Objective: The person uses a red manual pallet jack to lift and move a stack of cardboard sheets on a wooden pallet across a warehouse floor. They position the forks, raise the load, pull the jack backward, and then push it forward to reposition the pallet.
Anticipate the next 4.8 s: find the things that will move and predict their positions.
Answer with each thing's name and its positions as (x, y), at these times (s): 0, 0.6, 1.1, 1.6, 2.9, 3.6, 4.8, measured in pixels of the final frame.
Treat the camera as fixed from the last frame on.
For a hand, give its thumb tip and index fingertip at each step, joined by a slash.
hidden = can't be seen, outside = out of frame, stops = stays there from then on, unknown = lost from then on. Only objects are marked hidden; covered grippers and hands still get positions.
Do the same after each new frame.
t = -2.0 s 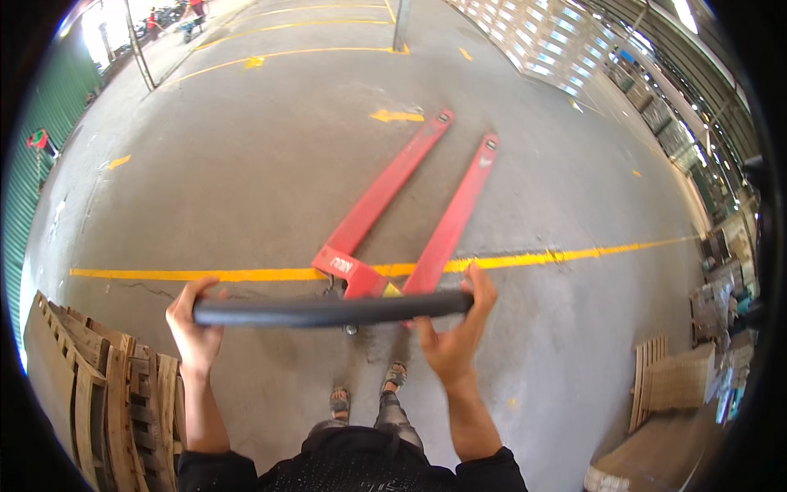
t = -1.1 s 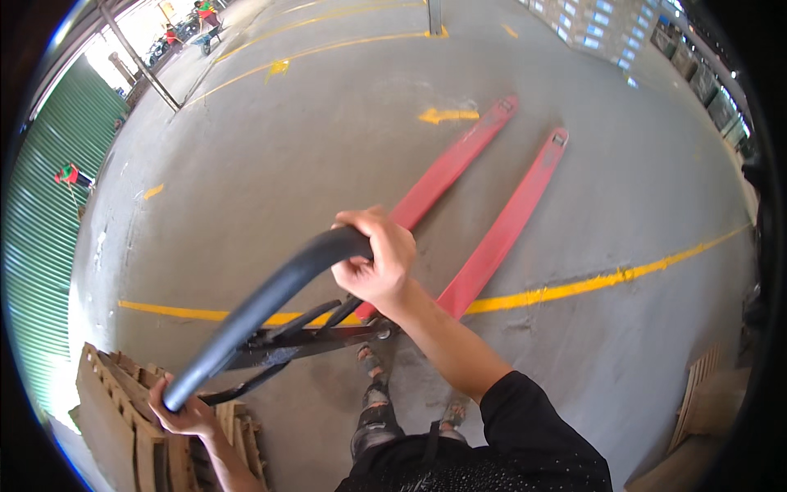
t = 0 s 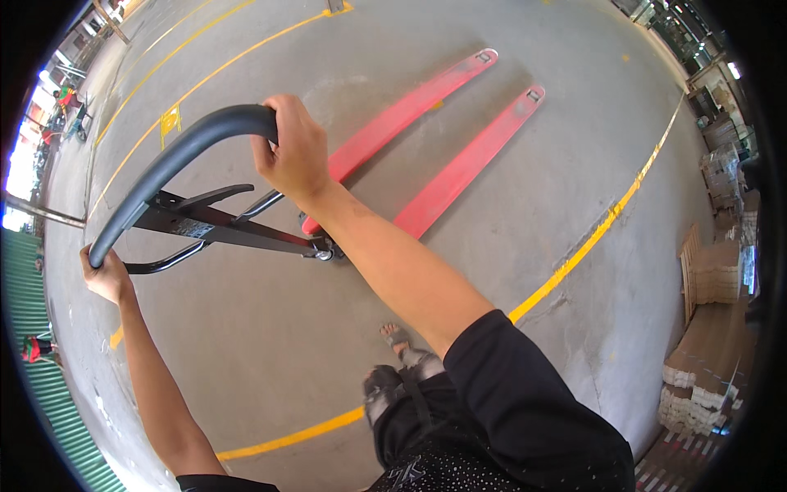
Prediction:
red manual pallet jack: (357, 228) (268, 69) (314, 45) outside outside outside outside
left hand: (101, 243)/(97, 244) (159, 58)/(156, 63) (226, 30)/(228, 35) outside outside outside outside
right hand: (260, 127)/(268, 108) (292, 36)/(295, 34) (304, 5)/(306, 9) outside outside outside outside

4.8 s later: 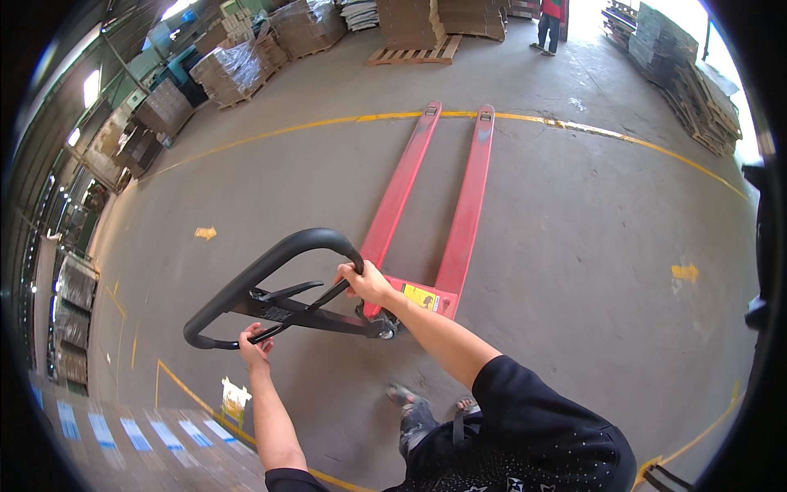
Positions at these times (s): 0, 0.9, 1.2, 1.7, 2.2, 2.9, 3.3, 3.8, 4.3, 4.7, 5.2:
red manual pallet jack: (403, 298) (382, 140) (402, 109) (438, 81) (481, 69) (534, 62) (546, 71) (564, 68) (580, 55) (580, 48) (584, 38)
left hand: (248, 332)/(256, 324) (295, 134)/(301, 142) (350, 95)/(352, 103) (430, 66)/(434, 71) (483, 50)/(486, 56) (541, 48)/(546, 50) (577, 53)/(579, 54) (593, 48)/(597, 50) (589, 40)/(592, 41) (588, 33)/(590, 33) (586, 26)/(587, 27)
right hand: (340, 268)/(343, 282) (345, 153)/(348, 155) (377, 128)/(382, 127) (487, 100)/(484, 108) (530, 83)/(525, 90) (578, 82)/(573, 83) (622, 89)/(620, 92) (638, 79)/(637, 83) (625, 59)/(622, 61) (620, 49)/(616, 51) (616, 43)/(612, 43)

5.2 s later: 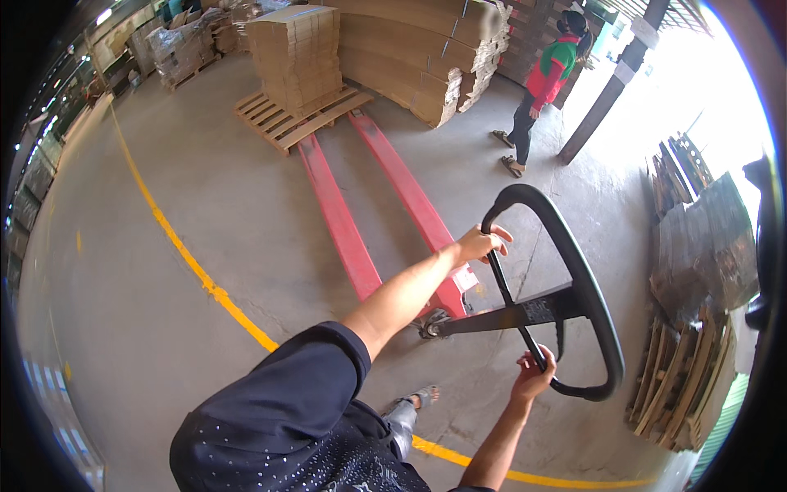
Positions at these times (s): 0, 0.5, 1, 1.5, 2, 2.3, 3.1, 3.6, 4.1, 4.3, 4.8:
red manual pallet jack: (430, 293) (529, 239) (535, 166) (522, 132) (498, 105) (493, 81) (472, 66) (467, 78) (475, 75) (499, 66) (500, 66)
wooden pallet with cardboard stack: (300, 84) (300, 84) (300, 84) (300, 84) (300, 84) (300, 84) (300, 84) (435, 29) (445, 35) (445, 35) (453, 30)
left hand: (494, 248)/(506, 246) (551, 208)/(557, 209) (550, 173)/(554, 174) (503, 120)/(499, 119) (487, 106)/(482, 105) (492, 103)/(486, 96) (458, 82)/(452, 74) (443, 80)/(440, 77) (510, 125)/(507, 121) (518, 115)/(512, 108) (607, 80)/(596, 69)
right hand: (552, 360)/(537, 348) (611, 265)/(602, 262) (595, 174)/(589, 175) (540, 113)/(536, 117) (511, 90)/(508, 93) (513, 88)/(512, 89) (482, 68)/(482, 67) (465, 71)/(463, 76) (513, 69)/(508, 66) (515, 71)/(513, 72) (527, 93)/(529, 94)

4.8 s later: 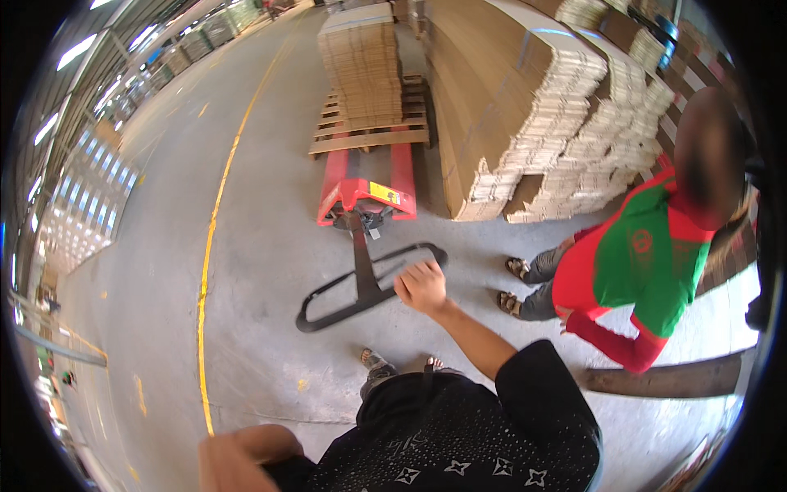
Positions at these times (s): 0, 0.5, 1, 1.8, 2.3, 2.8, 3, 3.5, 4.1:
red manual pallet jack: (359, 197) (363, 197) (369, 203) (345, 208) (342, 204) (334, 207) (326, 192) (271, 140) (290, 89)
wooden pallet with cardboard stack: (368, 96) (371, 98) (374, 100) (359, 106) (353, 101) (346, 108) (335, 102) (310, 81) (312, 59)
left hand: (309, 476)/(335, 432) outside (299, 286)/(302, 265) (300, 276)/(299, 286) (335, 322)/(333, 326) (327, 333)/(326, 344) (308, 328)/(306, 337) (221, 145)/(236, 152) (226, 116)/(243, 121)
right hand: (397, 279)/(405, 282) (396, 326)/(400, 324) (358, 265)/(365, 254) (386, 257)/(392, 247) (412, 289)/(424, 296) (420, 296)/(430, 302) (415, 288)/(421, 295) (349, 94)/(351, 95) (339, 90)/(348, 95)

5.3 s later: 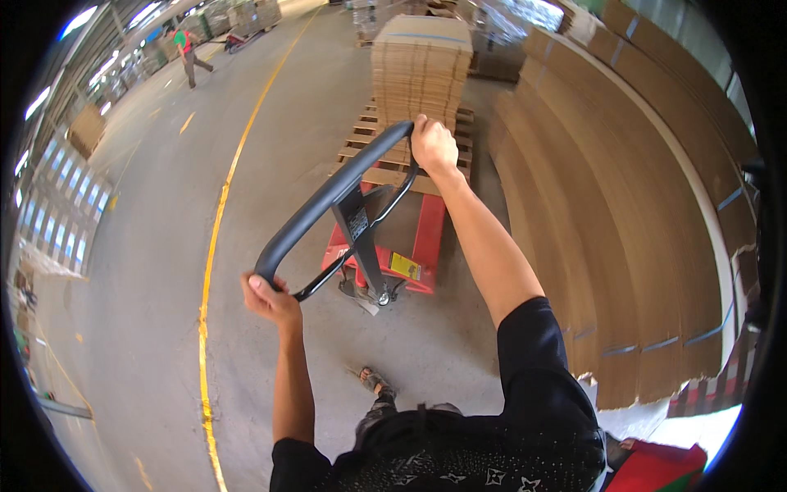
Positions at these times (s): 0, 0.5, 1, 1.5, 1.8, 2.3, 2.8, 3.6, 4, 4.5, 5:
red manual pallet jack: (379, 261) (288, 183) (267, 146) (226, 110) (230, 100) (247, 78) (247, 61) (256, 49) (264, 46) (260, 54) (241, 63)
wooden pallet with cardboard stack: (413, 113) (333, 84) (329, 65) (283, 48) (284, 46) (300, 38) (284, 33) (279, 29) (288, 27) (285, 31) (259, 38)
left hand: (249, 277)/(270, 280) (183, 184)/(199, 195) (142, 158)/(155, 160) (144, 123)/(155, 126) (155, 100)/(164, 103) (180, 69)/(186, 72) (211, 49)/(217, 52) (251, 43)/(253, 47) (245, 46)/(248, 52) (255, 55)/(249, 60) (252, 65)/(245, 67)
right hand: (415, 111)/(422, 124) (266, 91)/(294, 74) (205, 83)/(224, 75) (204, 72)/(212, 61) (207, 66)/(211, 55) (229, 50)/(228, 38) (246, 44)/(245, 34) (243, 58)/(243, 50) (248, 57)/(245, 54) (238, 62)/(237, 65) (209, 81)/(206, 81)

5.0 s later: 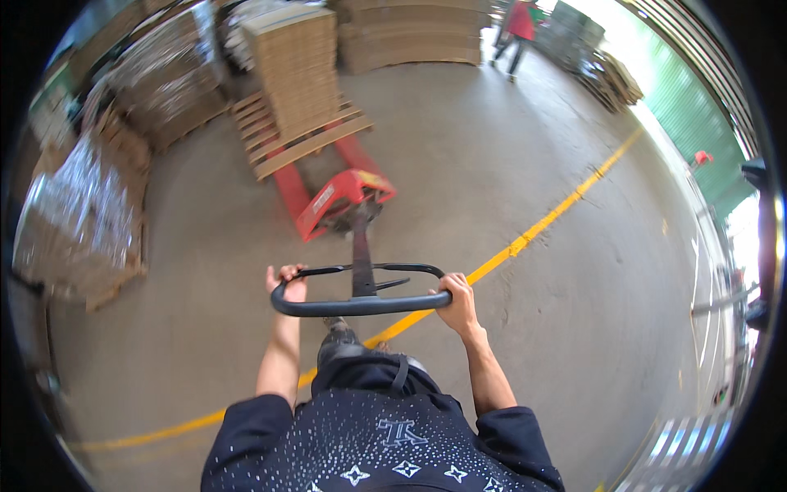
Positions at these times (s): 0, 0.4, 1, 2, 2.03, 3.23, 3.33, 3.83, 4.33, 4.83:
red manual pallet jack: (348, 192) (325, 229) (266, 318) (258, 247) (259, 247) (245, 341) (256, 343) (307, 303) (329, 269) (338, 252)
wooden pallet with cardboard stack: (301, 101) (268, 129) (208, 215) (242, 148) (242, 148) (204, 234) (214, 237) (273, 219) (299, 202) (312, 202)
left hand: (269, 265)/(285, 278) (270, 318)/(281, 331) (160, 282)/(174, 272) (269, 445)/(238, 421) (269, 446)/(238, 421) (166, 280)/(187, 268) (174, 269)/(197, 261) (247, 239)/(270, 250) (322, 268)/(333, 268) (357, 277)/(356, 270)
right hand: (431, 291)/(443, 289) (424, 370)/(433, 369) (296, 400)/(294, 384) (367, 253)/(377, 218) (368, 252)/(378, 217) (341, 407)/(360, 405) (328, 412)/(347, 408) (358, 360)/(371, 358) (435, 262)/(436, 260) (405, 246)/(421, 242)

